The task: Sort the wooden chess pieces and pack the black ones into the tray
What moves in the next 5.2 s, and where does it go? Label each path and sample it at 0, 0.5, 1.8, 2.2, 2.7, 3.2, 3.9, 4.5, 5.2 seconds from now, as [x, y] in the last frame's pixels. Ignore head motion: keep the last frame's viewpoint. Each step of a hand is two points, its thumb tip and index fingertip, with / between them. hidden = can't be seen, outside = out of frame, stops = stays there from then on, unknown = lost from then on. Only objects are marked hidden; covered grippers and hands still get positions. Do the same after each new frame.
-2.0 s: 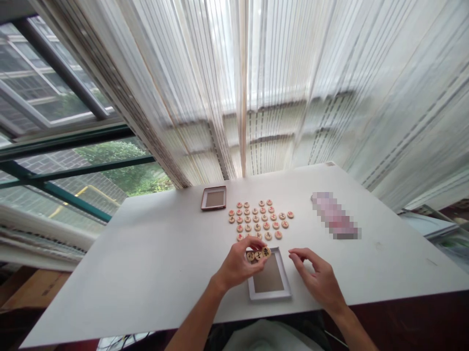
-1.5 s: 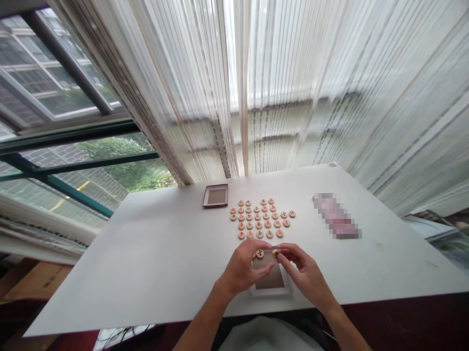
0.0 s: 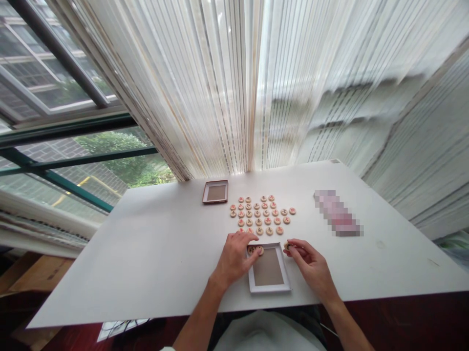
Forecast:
round wooden chess piece with black character: [287, 247] [288, 246] [288, 247] [285, 247] [267, 251] stops
left hand: [259, 251]/[260, 241] [249, 254]/[251, 244] [250, 255]/[252, 246] [249, 255]/[251, 245] [250, 255]/[251, 246] [250, 255]/[251, 246] [249, 255]/[251, 247] [249, 254]/[250, 246] [242, 223]/[245, 219]
right hand: [290, 248]/[288, 241] [287, 251]/[287, 240] [289, 251]/[287, 242] [286, 250]/[286, 246] [267, 252]/[266, 251] [271, 259]/[269, 256] [270, 252]/[266, 252] [277, 252]/[274, 250] [296, 252]/[294, 251]

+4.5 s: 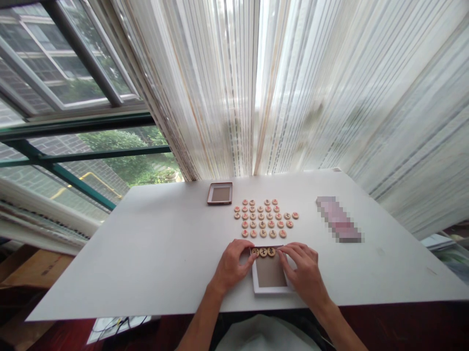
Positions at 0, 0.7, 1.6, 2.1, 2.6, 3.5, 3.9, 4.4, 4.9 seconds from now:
round wooden chess piece with black character: [273, 234] [273, 234] [273, 234] [273, 234] [273, 235] [273, 234] [288, 247] [285, 251] [292, 245]
left hand: [254, 255]/[256, 247] [248, 224]/[251, 220] [256, 211]/[259, 210] [255, 226]/[256, 224] [278, 237]/[278, 236] [277, 236]/[278, 235] [291, 253]/[293, 246] [285, 257]/[286, 248] [247, 246]/[250, 243]
right hand: [282, 254]/[279, 252] [300, 255]/[298, 254] [303, 253]/[300, 254] [302, 254]/[300, 254] [304, 253]/[300, 254] [304, 253]/[300, 253] [304, 255]/[300, 249] [292, 253]/[287, 247] [293, 248]/[292, 240]

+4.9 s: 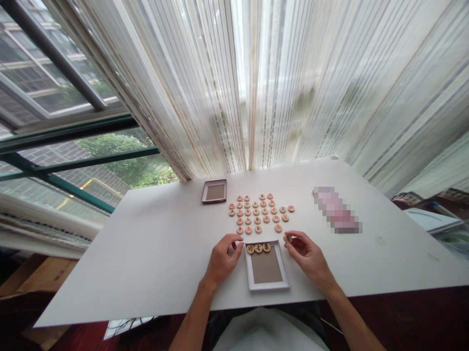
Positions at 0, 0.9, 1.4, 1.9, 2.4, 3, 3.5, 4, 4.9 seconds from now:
round wooden chess piece with black character: [287, 239] [282, 242] [281, 239] [284, 239] [285, 239] [286, 238] [283, 243] [273, 248] [274, 246]
left hand: [241, 244]/[243, 240] [246, 249]/[251, 245] stops
right hand: [287, 243]/[286, 234] [284, 245]/[281, 238] [285, 245]/[280, 241] [286, 244]/[284, 238] [287, 242]/[285, 238] [285, 243]/[284, 235] [284, 245]/[284, 244] [277, 250]/[274, 247] [275, 248]/[272, 242]

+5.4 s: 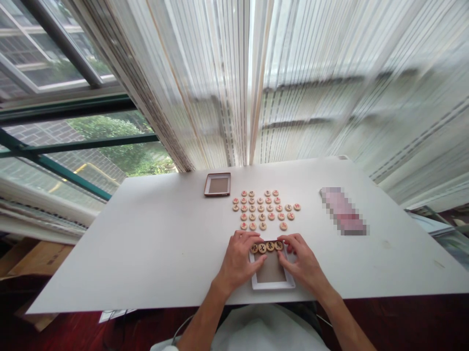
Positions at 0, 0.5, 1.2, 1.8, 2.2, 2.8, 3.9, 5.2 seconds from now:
left hand: [263, 256]/[265, 241] [262, 252]/[266, 245] [262, 252]/[267, 243] [263, 253]/[267, 244] [255, 242]/[259, 233] [248, 207]/[252, 204] [285, 204]/[286, 202] [290, 207]/[291, 203]
right hand: [283, 251]/[278, 240] [281, 248]/[277, 241] [281, 249]/[277, 241] [275, 249]/[275, 239] [287, 247]/[284, 241] [293, 248]/[288, 247] [295, 246]/[290, 245] [298, 245]/[291, 246]

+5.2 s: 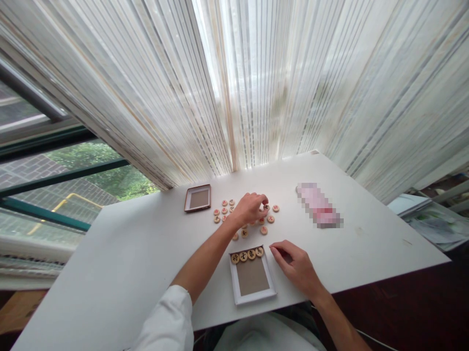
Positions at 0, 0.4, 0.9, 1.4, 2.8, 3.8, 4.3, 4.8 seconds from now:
round wooden chess piece with black character: [266, 208] [249, 232] [251, 256] [253, 259] [270, 248] [270, 243] [262, 249] [245, 256]
left hand: [267, 210]/[268, 205] [252, 237]/[251, 228] [251, 264]/[253, 253] [253, 272]/[252, 258] [230, 264]/[234, 259] stops
right hand: [275, 249]/[270, 250] [273, 249]/[269, 250] [264, 256]/[261, 247] [258, 261]/[254, 253] [269, 252]/[268, 245] [269, 250]/[268, 236] [266, 254]/[265, 247] [247, 263]/[245, 254]

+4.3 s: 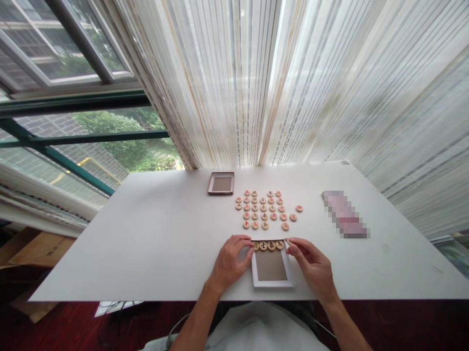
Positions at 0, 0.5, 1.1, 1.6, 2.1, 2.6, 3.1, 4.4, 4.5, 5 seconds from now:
round wooden chess piece with black character: [288, 242] [270, 245] [257, 248] [257, 254] stops
left hand: [251, 250]/[255, 246] [251, 250]/[255, 246] [251, 250]/[254, 246] [249, 250]/[255, 245] [249, 251]/[255, 246] [250, 250]/[254, 246] [249, 250]/[255, 246] [255, 262]/[261, 258] [254, 261]/[260, 258] [255, 250]/[257, 239]
right hand: [292, 248]/[290, 241] [273, 251]/[270, 243] [264, 252]/[259, 252] [259, 256]/[258, 257] [258, 253]/[259, 259] [260, 260]/[263, 266] [260, 261]/[262, 266] [272, 260]/[264, 254] [273, 258]/[265, 253] [284, 249]/[280, 238]

